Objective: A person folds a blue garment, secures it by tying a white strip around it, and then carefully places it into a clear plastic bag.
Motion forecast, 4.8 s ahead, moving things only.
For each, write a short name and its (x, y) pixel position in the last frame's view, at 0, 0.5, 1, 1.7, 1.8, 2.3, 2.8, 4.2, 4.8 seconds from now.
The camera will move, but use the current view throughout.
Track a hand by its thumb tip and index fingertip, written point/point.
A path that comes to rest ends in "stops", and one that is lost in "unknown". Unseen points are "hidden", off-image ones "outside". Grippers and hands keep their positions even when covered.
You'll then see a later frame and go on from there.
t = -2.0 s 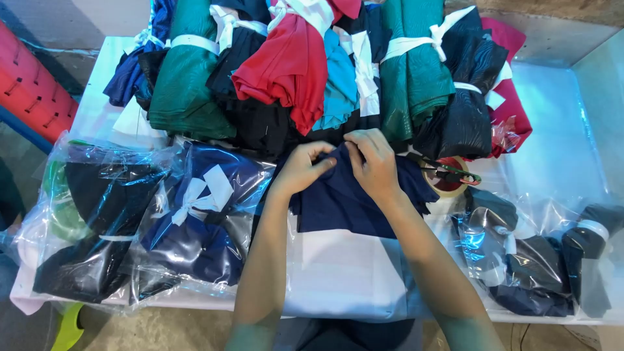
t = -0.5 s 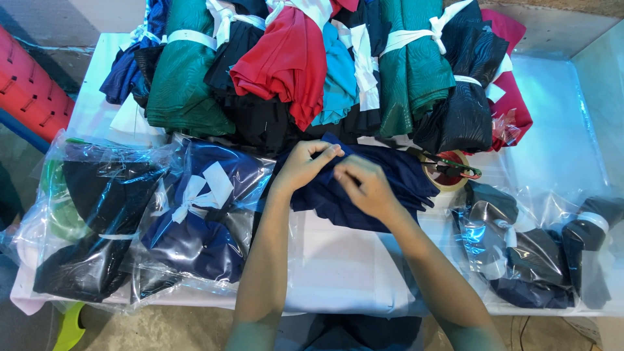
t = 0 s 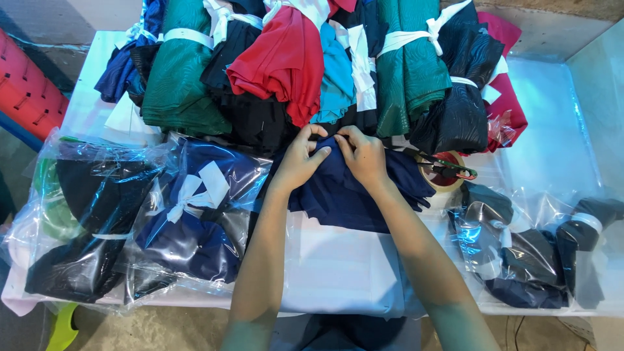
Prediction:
navy blue garment: (346, 190) (339, 190) (357, 177) (352, 192) (349, 194) (345, 188) (362, 180) (355, 179) (343, 188)
left hand: (326, 148)/(327, 133) (321, 145)/(337, 140) (327, 147)/(336, 142) (331, 147)/(337, 146) (328, 146)/(335, 146) (326, 153)/(327, 140) (322, 147)/(335, 142) stops
right hand: (340, 133)/(340, 134) (332, 162)/(336, 161) (319, 203)/(314, 202) (328, 181)/(328, 183) (330, 178)/(325, 178) (341, 144)/(343, 145) (310, 191)/(319, 192) (324, 196)/(323, 197) (332, 171)/(329, 173)

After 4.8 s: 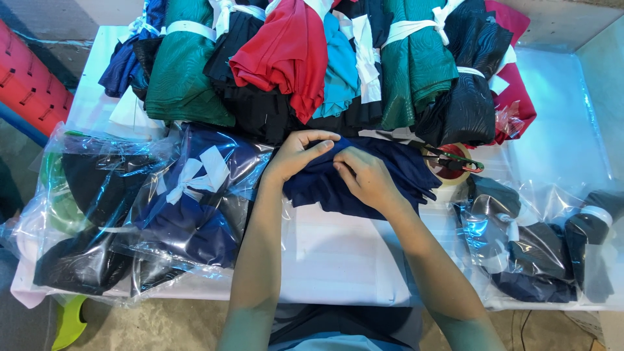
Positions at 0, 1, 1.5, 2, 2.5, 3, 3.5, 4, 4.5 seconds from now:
navy blue garment: (346, 180) (346, 180) (344, 182) (359, 171) (358, 173) (360, 169) (362, 166) (357, 166) (346, 177)
left hand: (334, 142)/(341, 136) (317, 144)/(340, 151) (321, 153)/(344, 147) (312, 154)/(342, 142) (313, 155)/(342, 144) (312, 154)/(339, 145) (305, 138)/(341, 141) (303, 145)/(337, 141) (312, 150)/(337, 142)
right hand: (335, 163)/(332, 166) (360, 146)/(353, 144) (339, 158)/(344, 160) (309, 189)/(314, 189) (300, 193)/(300, 195) (304, 196)/(308, 189) (314, 179)/(312, 182) (317, 169)/(314, 170) (321, 150)/(322, 146)

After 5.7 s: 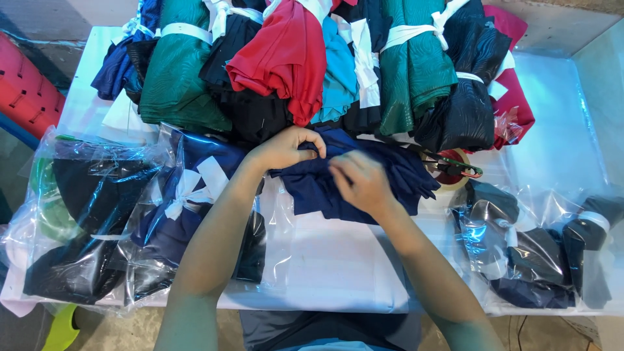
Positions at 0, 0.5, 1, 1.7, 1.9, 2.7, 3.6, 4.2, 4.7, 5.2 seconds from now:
navy blue garment: (349, 177) (357, 172) (353, 174) (354, 176) (353, 176) (341, 178) (354, 171) (356, 167) (363, 168) (348, 160)
right hand: (331, 166)/(329, 164) (308, 214)/(312, 200) (294, 200)/(292, 201) (292, 209)/(291, 211) (298, 200)/(295, 202) (317, 177)/(334, 157) (300, 209)/(306, 199) (313, 182)/(311, 182) (326, 189)/(326, 149) (364, 174)/(370, 149)

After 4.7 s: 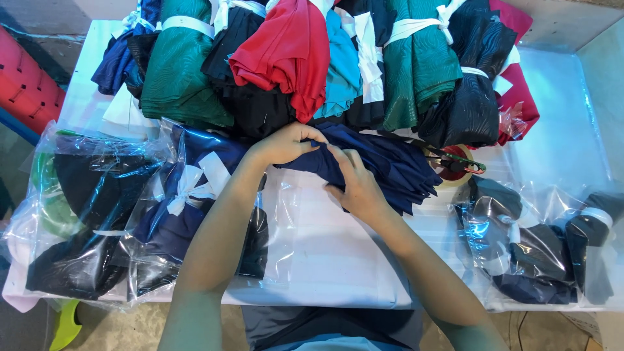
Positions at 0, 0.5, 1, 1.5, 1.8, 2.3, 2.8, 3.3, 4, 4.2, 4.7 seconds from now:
navy blue garment: (366, 164) (350, 156) (347, 180) (347, 185) (356, 179) (346, 158) (345, 213) (340, 189) (344, 195) (355, 195) (365, 184)
left hand: (319, 146)/(332, 146) (313, 143)/(332, 147) (321, 151)/(336, 155) (329, 163)/(341, 137) (336, 160)/(329, 152) (312, 136)/(314, 125) (309, 173)/(310, 169) (307, 155)/(314, 138) (329, 146)/(334, 142) (349, 171)/(350, 148) (327, 173)/(321, 178)
right hand: (328, 185)/(329, 145) (367, 170)/(373, 145) (359, 197)/(360, 169) (367, 156)/(365, 143) (391, 143)/(385, 136) (388, 136)/(402, 133) (388, 198)/(395, 192) (383, 163)/(389, 145) (365, 173)/(376, 146) (387, 154)/(391, 139) (413, 166)/(410, 169)

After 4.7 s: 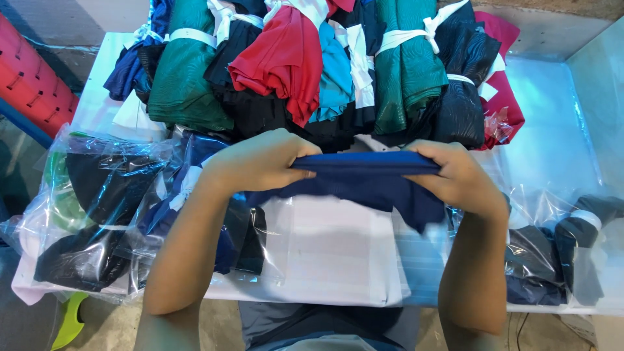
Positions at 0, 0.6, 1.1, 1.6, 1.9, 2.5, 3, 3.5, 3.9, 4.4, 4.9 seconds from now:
navy blue garment: (353, 180) (342, 213) (346, 206) (343, 207) (341, 205) (339, 207) (322, 218) (331, 220) (344, 227) (346, 191) (344, 188)
left hand: (317, 170)/(312, 175) (303, 156)/(308, 145) (316, 242)/(315, 227) (320, 144)/(329, 136) (327, 158)/(330, 161) (317, 160)/(325, 152) (305, 154)/(311, 154) (300, 157)/(312, 153) (323, 212)/(326, 220) (313, 188)/(324, 188) (301, 187)/(318, 192)
right hand: (398, 164)/(396, 167) (390, 157)/(391, 147) (392, 150)/(395, 138) (394, 152)/(395, 141) (391, 154)/(389, 141) (366, 174)/(364, 161) (322, 243)/(309, 229) (340, 187)/(346, 177) (342, 186)/(347, 183) (362, 157)/(366, 146) (367, 157)/(364, 146)

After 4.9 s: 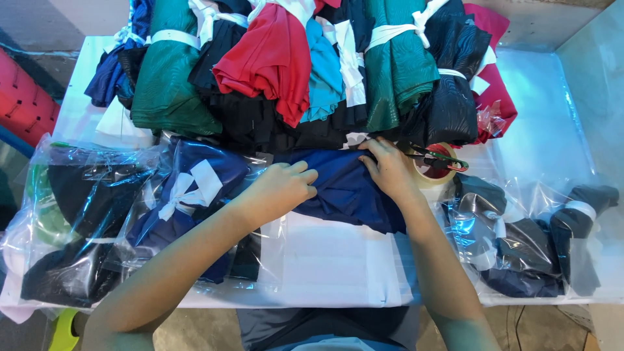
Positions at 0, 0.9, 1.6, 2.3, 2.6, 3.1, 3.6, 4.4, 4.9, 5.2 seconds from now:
navy blue garment: (339, 190) (338, 197) (331, 199) (321, 209) (333, 208) (336, 205) (349, 182) (347, 186) (343, 186) (345, 195)
white fabric strip: (349, 61) (349, 61) (349, 61) (349, 61) (349, 61) (349, 61) (349, 61) (349, 61) (347, 64) (349, 137)
left hand: (295, 192)/(313, 195) (328, 183)/(336, 156) (325, 186)/(334, 186) (342, 191)/(339, 180) (330, 205)/(335, 183) (341, 215)/(340, 204) (354, 151)/(345, 139) (342, 161)/(338, 147) (340, 161)/(337, 145) (349, 172)/(348, 149)
right hand: (361, 157)/(358, 146) (368, 169)/(361, 159) (368, 180)/(356, 178) (332, 239)/(328, 234) (363, 224)/(377, 211) (383, 161)/(389, 142) (357, 136)/(354, 151) (351, 154)/(378, 169) (350, 90)/(355, 87) (358, 140)/(359, 140)

